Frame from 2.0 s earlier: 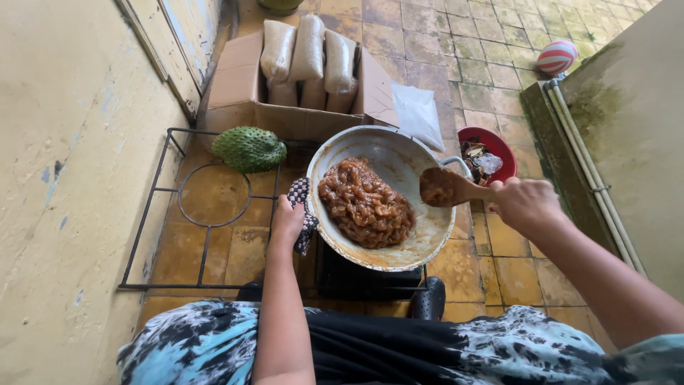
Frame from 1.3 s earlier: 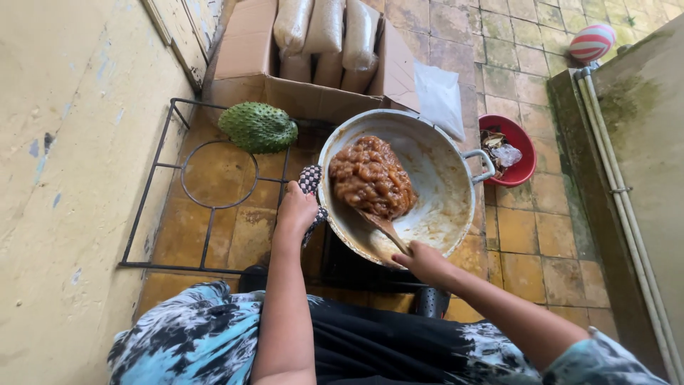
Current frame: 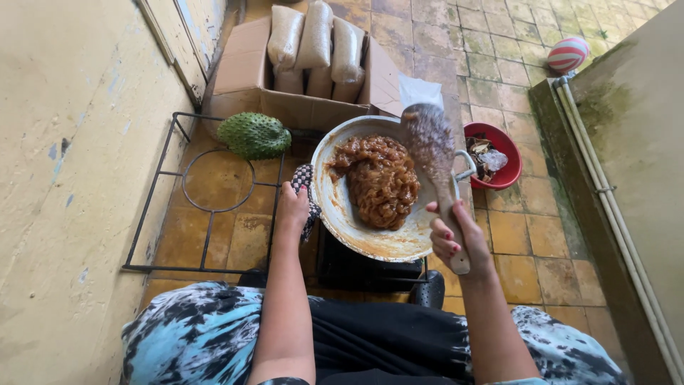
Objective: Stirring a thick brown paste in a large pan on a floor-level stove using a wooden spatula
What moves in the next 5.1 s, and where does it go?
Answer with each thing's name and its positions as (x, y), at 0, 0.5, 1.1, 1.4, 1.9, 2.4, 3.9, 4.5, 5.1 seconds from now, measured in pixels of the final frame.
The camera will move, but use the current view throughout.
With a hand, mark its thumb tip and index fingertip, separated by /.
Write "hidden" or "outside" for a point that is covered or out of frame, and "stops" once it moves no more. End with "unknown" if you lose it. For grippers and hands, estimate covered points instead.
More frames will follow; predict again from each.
wooden spatula: (441, 180) (450, 205) (430, 229) (379, 214) (404, 194) (434, 194) (355, 176) (415, 208) (458, 208)
right hand: (459, 200)/(429, 205) (475, 241)/(481, 234) (445, 249)/(458, 241) (379, 233)/(391, 239) (414, 204)/(403, 204) (446, 212)/(428, 212) (353, 176)/(348, 191) (422, 212)/(406, 221) (480, 221)/(503, 228)

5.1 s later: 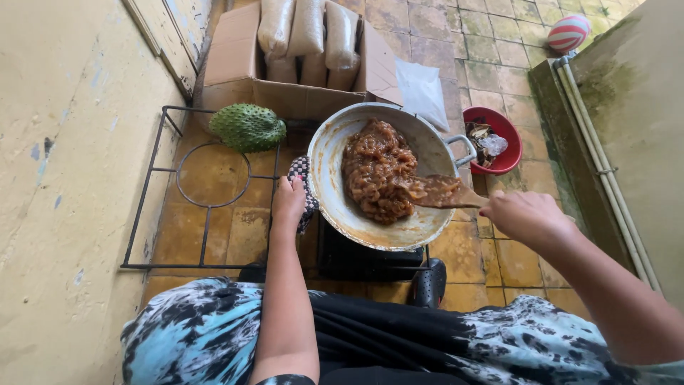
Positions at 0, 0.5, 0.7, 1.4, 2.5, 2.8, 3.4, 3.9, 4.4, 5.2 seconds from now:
wooden spatula: (460, 197) (454, 158) (437, 134) (444, 180) (433, 195) (438, 170) (423, 195) (427, 205) (462, 177) (405, 132)
right hand: (483, 209)/(506, 216) (464, 169)/(476, 155) (451, 145)/(456, 130) (484, 185)/(470, 175) (476, 213)/(453, 197) (462, 196)/(460, 176) (440, 224)/(432, 204) (452, 231)/(440, 212) (496, 196)/(491, 191) (436, 133)/(428, 126)

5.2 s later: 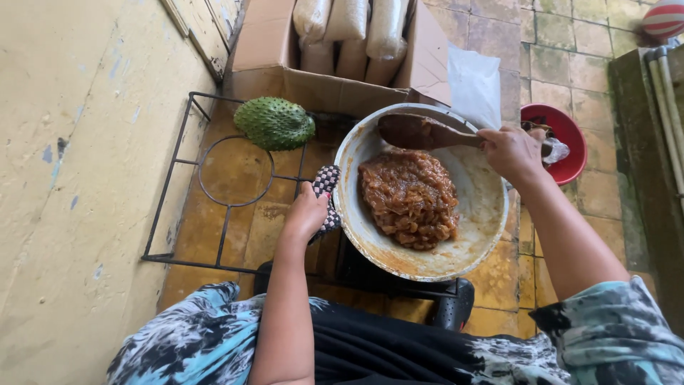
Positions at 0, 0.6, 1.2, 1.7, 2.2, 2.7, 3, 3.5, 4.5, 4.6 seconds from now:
wooden spatula: (449, 137) (447, 188) (487, 153) (453, 134) (433, 135) (421, 133) (409, 161) (477, 210) (523, 230) (493, 225)
left hand: (326, 196)/(315, 195) (322, 193)/(313, 195) (322, 191)/(316, 196) (322, 192)/(315, 193) (322, 193)/(313, 192) (320, 191)/(314, 193) (319, 188)/(313, 192) stops
right hand: (486, 144)/(477, 133) (499, 192)/(478, 175) (519, 172)/(520, 161) (491, 148)/(484, 140) (477, 137)/(468, 133) (459, 127)/(449, 119) (437, 143)/(436, 148) (530, 206)/(515, 192) (533, 248)/(544, 237) (502, 250)/(515, 239)

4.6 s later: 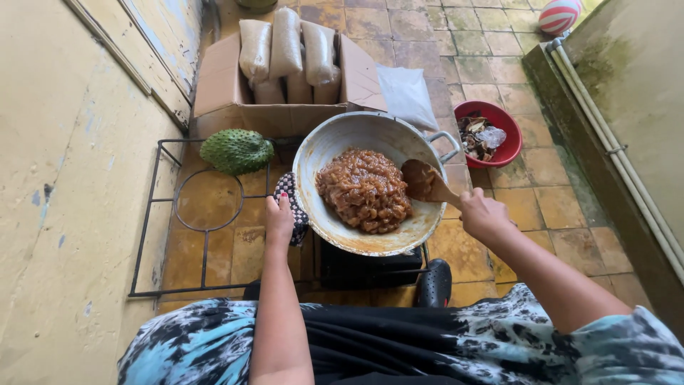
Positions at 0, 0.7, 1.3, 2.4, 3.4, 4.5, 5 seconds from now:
wooden spatula: (444, 191) (447, 184) (447, 184) (447, 184) (447, 184) (461, 190) (403, 220)
large metal pan with brown paste: (370, 183) (369, 182) (370, 179) (391, 187) (391, 187) (369, 180) (374, 179)
black and white patterned pot holder: (291, 201) (289, 205) (290, 204) (302, 215) (302, 215) (286, 192) (295, 195)
left hand: (285, 194)/(283, 200) (293, 194)/(287, 195) (295, 190)/(288, 198) (260, 246)/(244, 225) (183, 291)/(192, 287) (289, 199)/(286, 208) (299, 200)/(291, 204)
right hand: (462, 217)/(470, 205) (459, 146)/(460, 143) (449, 141)/(451, 140) (502, 255)/(478, 237) (485, 233)/(476, 223) (499, 202)/(496, 191) (418, 251)/(429, 235)

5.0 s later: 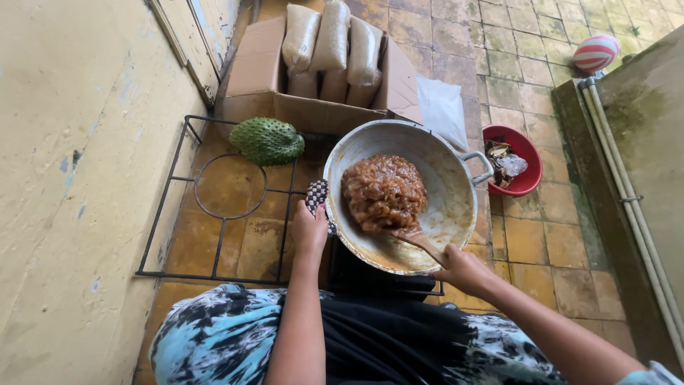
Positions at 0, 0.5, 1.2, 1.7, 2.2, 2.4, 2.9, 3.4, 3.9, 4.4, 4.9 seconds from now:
wooden spatula: (422, 243) (401, 214) (445, 234) (443, 220) (454, 206) (495, 188) (440, 236) (386, 205) (423, 228) (409, 254) (409, 254)
black and white patterned pot holder: (318, 201) (312, 199) (312, 198) (315, 200) (314, 199) (314, 199) (315, 199) (317, 205) (314, 210) (308, 216) (308, 216)
left hand: (322, 207)/(313, 209) (317, 205)/(308, 208) (310, 199)/(305, 205) (314, 204)/(303, 201) (317, 206)/(305, 203) (313, 206)/(309, 213) (316, 208)/(307, 209) (318, 207)/(310, 208) (314, 210)/(305, 210) (272, 213)/(282, 214) (284, 264)/(266, 252)
right hand: (432, 276)/(444, 261) (412, 224)/(401, 230) (456, 259)/(440, 260) (448, 242)/(454, 236) (481, 234)/(487, 223) (521, 206)/(534, 208) (458, 257)/(470, 249) (394, 211)/(387, 227) (442, 231)/(419, 241) (445, 272)/(443, 273) (429, 276)/(425, 271)

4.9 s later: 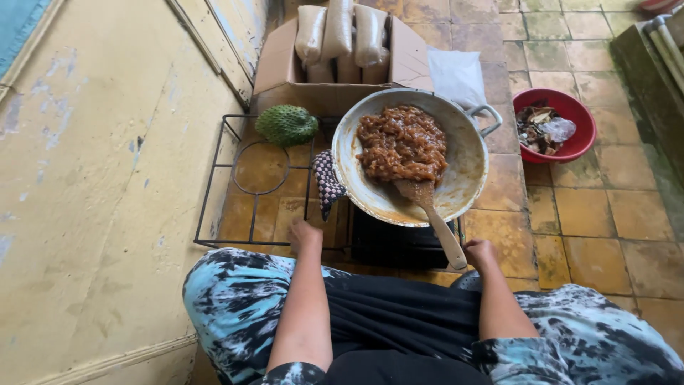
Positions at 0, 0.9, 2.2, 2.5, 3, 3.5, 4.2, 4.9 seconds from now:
wooden spatula: (432, 215) (432, 215) (458, 180) (448, 167) (504, 163) (433, 208) (442, 183) (425, 197)
left hand: (314, 233)/(299, 224) (306, 238)/(303, 237) (332, 175)/(331, 179) (331, 177)/(330, 180) (332, 173)/(331, 186) (338, 177)/(332, 185) (331, 174)/(328, 183) (331, 172)/(328, 180)
right hand: (466, 251)/(462, 246) (465, 260)/(461, 254) (499, 200)/(506, 200) (471, 191)/(474, 200) (522, 165)/(552, 171) (432, 232)/(452, 230) (443, 192)/(434, 192) (426, 205)/(414, 215)

